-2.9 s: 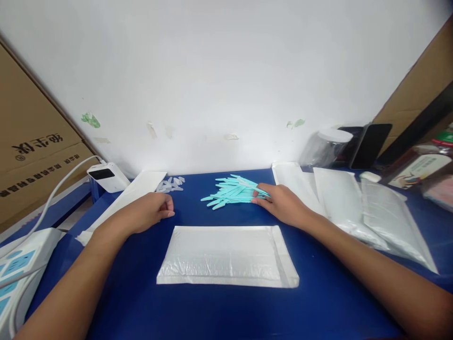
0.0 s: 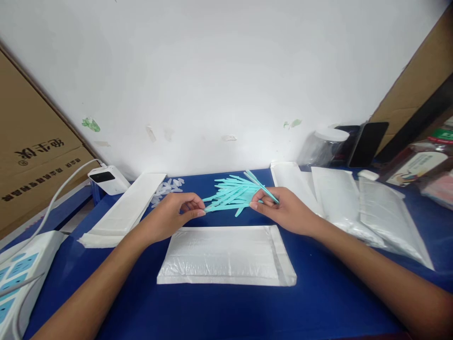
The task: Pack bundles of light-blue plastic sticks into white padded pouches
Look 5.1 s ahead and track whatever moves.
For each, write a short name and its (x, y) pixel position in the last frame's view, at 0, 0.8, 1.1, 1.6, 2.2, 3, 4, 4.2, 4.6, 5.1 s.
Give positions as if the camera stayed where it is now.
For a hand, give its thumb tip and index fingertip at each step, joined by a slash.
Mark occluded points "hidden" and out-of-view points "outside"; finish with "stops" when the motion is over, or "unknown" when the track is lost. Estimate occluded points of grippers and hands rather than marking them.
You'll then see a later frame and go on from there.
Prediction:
bundle of light-blue plastic sticks: (263, 188) (249, 211) (266, 184) (261, 190) (262, 190) (264, 192) (264, 192) (265, 191) (264, 191) (251, 207)
small clear plastic cap: hidden hidden hidden hidden (171, 203) (213, 205) (210, 202) (210, 202) (214, 205) hidden
left hand: (207, 211)/(203, 214) (214, 206)/(213, 201) (176, 194)/(172, 192) (164, 196)/(162, 195) (175, 204)/(169, 208) (208, 205)/(209, 204) (207, 204)/(208, 203) (207, 204)/(207, 205) (212, 207)/(210, 207) (231, 234)/(226, 205)
right hand: (250, 205)/(257, 209) (248, 216)/(251, 220) (264, 194)/(266, 196) (264, 199)/(270, 200) (259, 195)/(271, 201) (254, 202)/(265, 212) (255, 202)/(266, 211) (254, 201)/(266, 211) (255, 203)/(265, 213) (249, 217)/(260, 224)

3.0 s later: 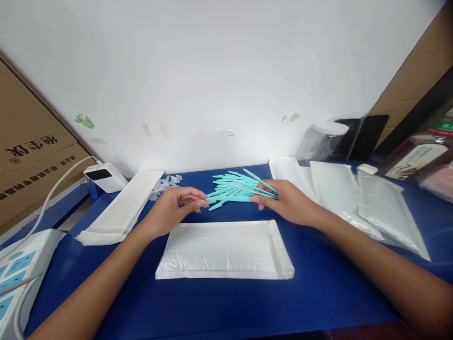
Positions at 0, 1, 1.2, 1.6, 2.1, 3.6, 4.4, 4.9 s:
white padded pouch: (224, 249) (224, 249) (224, 249) (224, 249) (224, 249) (229, 227) (195, 195) (229, 192)
bundle of light-blue plastic sticks: (262, 187) (262, 186) (262, 185) (262, 186) (248, 202) hidden hidden hidden
left hand: (206, 201)/(206, 200) (204, 200)/(206, 199) (205, 200)/(205, 201) (209, 203)/(208, 203) (229, 229)/(223, 200) (237, 247)/(234, 212) (210, 204)/(189, 189) (200, 203)/(201, 178)
right hand: (252, 197)/(263, 207) (252, 196)/(264, 206) (252, 195)/(264, 206) (252, 198)/(263, 208) (247, 212)/(258, 219) unknown

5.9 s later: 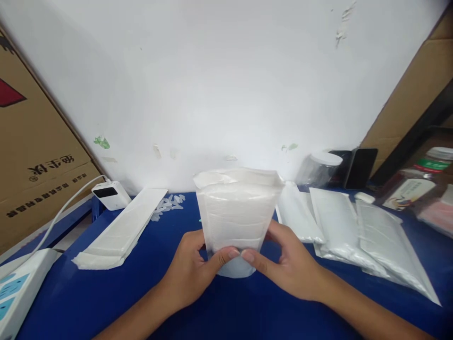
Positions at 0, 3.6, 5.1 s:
white padded pouch: (236, 219) (295, 209) (295, 209)
left hand: (239, 251)/(242, 246) (187, 165)/(186, 168) (207, 211)/(209, 211)
right hand: (244, 252)/(237, 234) (257, 226)/(257, 226) (257, 211)/(259, 219)

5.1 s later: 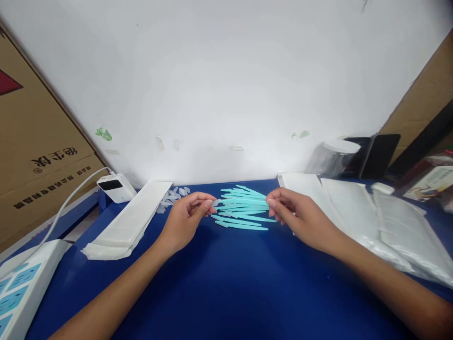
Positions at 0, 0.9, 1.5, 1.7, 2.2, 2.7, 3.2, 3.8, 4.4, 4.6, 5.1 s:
bundle of light-blue plastic sticks: (245, 201) (253, 226) (253, 229) (262, 216) (261, 212) (259, 215) (250, 241) (254, 215) (265, 212) (267, 207) (266, 211)
small clear plastic cap: hidden hidden (176, 197) (191, 194) (212, 203) (218, 211) hidden hidden hidden hidden hidden
small clear plastic cap: hidden hidden hidden hidden hidden hidden hidden (163, 207) (199, 206) (214, 213) (224, 226)
left hand: (214, 202)/(216, 202) (169, 201)/(169, 200) (179, 201)/(175, 202) (197, 195)/(198, 186) (211, 202)/(209, 199) (219, 210)/(216, 215) (240, 228)/(237, 244) (162, 211)/(167, 206) (200, 209)/(199, 209) (215, 218)/(214, 219) (225, 229)/(223, 232)
right hand: (267, 201)/(269, 209) (254, 233)/(257, 233) (257, 232)/(262, 238) (259, 221)/(267, 230) (259, 220)/(270, 229) (258, 222)/(267, 228) (249, 247)/(270, 254) (256, 225)/(263, 228) (257, 217)/(269, 226) (256, 217)/(270, 224) (254, 225)/(271, 229)

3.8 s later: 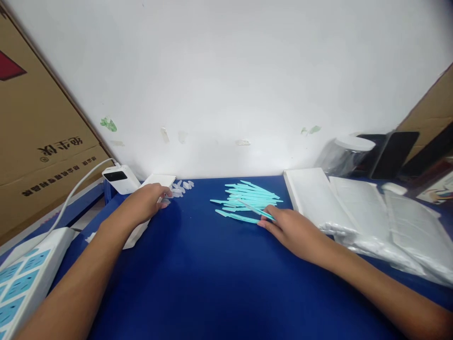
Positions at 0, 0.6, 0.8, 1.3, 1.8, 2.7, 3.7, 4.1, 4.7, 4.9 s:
bundle of light-blue plastic sticks: (258, 212) (271, 209) (274, 203) (272, 208) (255, 233) (257, 219) (265, 211) (264, 216) (253, 235) (262, 213)
small clear plastic cap: (167, 199) (203, 200) (219, 208) (228, 221) hidden hidden hidden hidden hidden hidden
small clear plastic cap: hidden hidden hidden hidden hidden (191, 205) (215, 209) (221, 217) hidden hidden
left hand: (165, 204)/(170, 199) (204, 203)/(203, 204) (220, 212)/(219, 214) (230, 224)/(227, 227) (246, 233)/(243, 226) (192, 206)/(187, 208) (213, 207)/(214, 208) (223, 217)/(221, 216) (237, 217)/(235, 217) (189, 196)/(190, 194)
right hand: (260, 221)/(268, 225) (262, 214)/(274, 223) (262, 213)/(275, 221) (259, 221)/(276, 226) (252, 245)/(267, 248) (259, 232)/(265, 239) (264, 226)/(271, 232) (261, 231)/(270, 238) (251, 242)/(264, 251) (260, 223)/(270, 234)

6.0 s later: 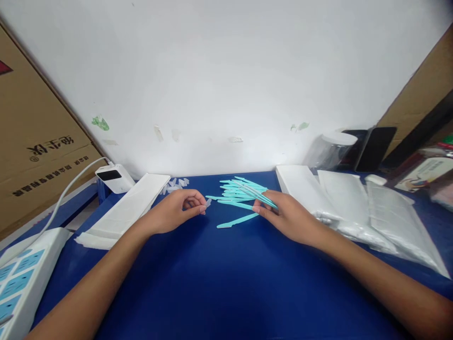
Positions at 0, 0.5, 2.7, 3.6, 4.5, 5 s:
white padded pouch: (127, 209) (127, 209) hidden (228, 200) (218, 214) (229, 228)
bundle of light-blue plastic sticks: (260, 196) (262, 200) (259, 210) (274, 188) (262, 203) hidden
right hand: (254, 206)/(258, 213) (255, 207)/(265, 217) (259, 216)/(259, 223) (259, 205)/(278, 213) (263, 210)/(269, 208) (255, 219)/(255, 222)

